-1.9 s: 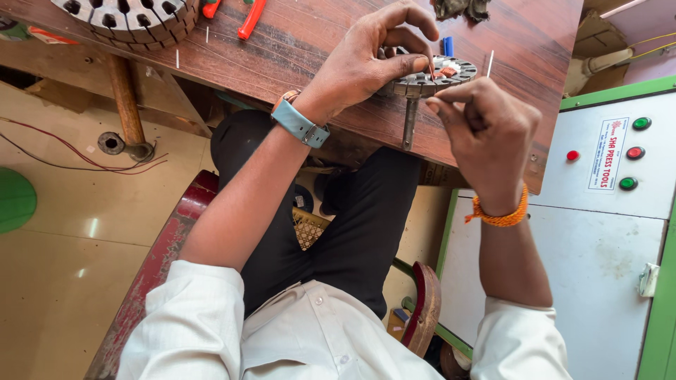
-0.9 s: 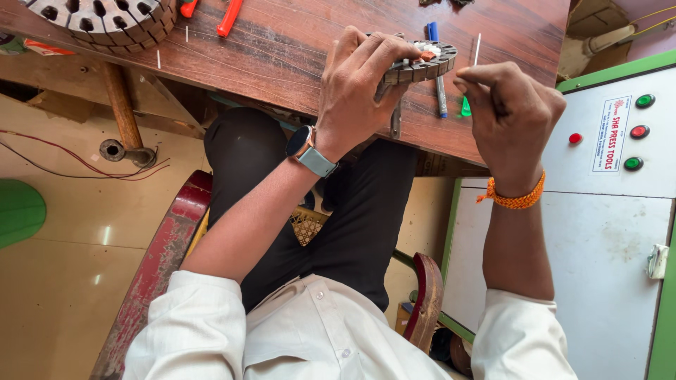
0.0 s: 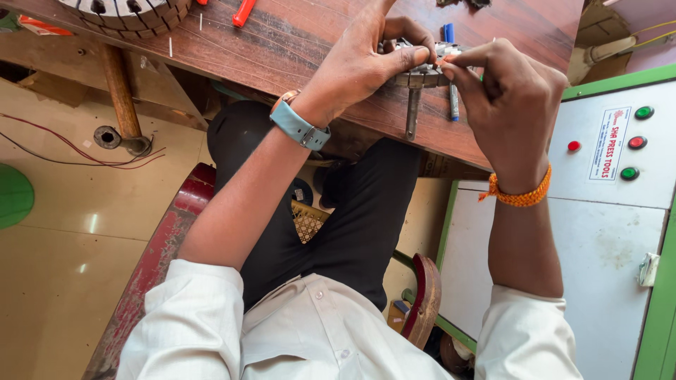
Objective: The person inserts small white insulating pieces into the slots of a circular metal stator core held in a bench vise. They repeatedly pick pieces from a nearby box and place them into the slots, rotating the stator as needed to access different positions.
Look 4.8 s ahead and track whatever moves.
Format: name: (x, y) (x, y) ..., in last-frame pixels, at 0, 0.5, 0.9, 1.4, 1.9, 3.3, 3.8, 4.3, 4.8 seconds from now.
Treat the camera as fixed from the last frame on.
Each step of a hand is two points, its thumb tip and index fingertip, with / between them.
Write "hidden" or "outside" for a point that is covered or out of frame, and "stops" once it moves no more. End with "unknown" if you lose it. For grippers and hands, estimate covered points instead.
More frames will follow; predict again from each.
slotted metal stator with shaft and copper winding: (418, 70) (423, 67) (420, 67) (422, 65) (413, 70) (417, 71) (408, 74) (411, 81) (415, 89)
left hand: (425, 57)/outside (429, 53)/(434, 33) (424, 53)/(431, 32) (432, 75)/(432, 32) (417, 81)/(433, 51) (430, 41)/outside (425, 63)/(432, 29) (422, 70)/(425, 41) (397, 104)/(430, 72)
right hand: (445, 63)/(460, 62) (444, 89)/(452, 93) (431, 103)/(441, 104) (413, 121)/(410, 119) (479, 105)/(487, 107) (442, 8)/(450, 8) (423, 84)/(435, 85) (404, 107)/(405, 102) (393, 125)/(398, 126)

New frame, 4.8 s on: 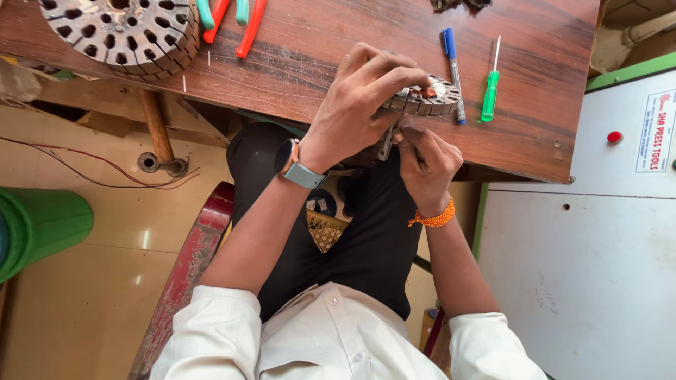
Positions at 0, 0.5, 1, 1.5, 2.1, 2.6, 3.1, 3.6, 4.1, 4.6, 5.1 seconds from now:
slotted metal stator with shaft and copper winding: (415, 97) (410, 69) (408, 46) (396, 55) (398, 55) (402, 52) (402, 60) (393, 61) (385, 60) (397, 58) (408, 45)
left hand: (400, 113)/(427, 80) (407, 77)/(419, 50) (410, 58)/(423, 23) (387, 71)/(399, 27) (382, 84)/(402, 24) (395, 66)/(406, 33) (394, 75)/(404, 43) (381, 77)/(391, 43) (375, 77)/(383, 44) (388, 75)/(398, 43) (400, 82)/outside
right hand: (401, 133)/(405, 133) (401, 107)/(407, 105) (410, 101)/(409, 96) (408, 97)/(406, 90) (409, 99)/(409, 96) (395, 100)/(404, 80) (418, 99)/(412, 106) (371, 117)/(386, 103) (404, 118)/(400, 119) (461, 93)/(438, 91) (443, 6)/outside

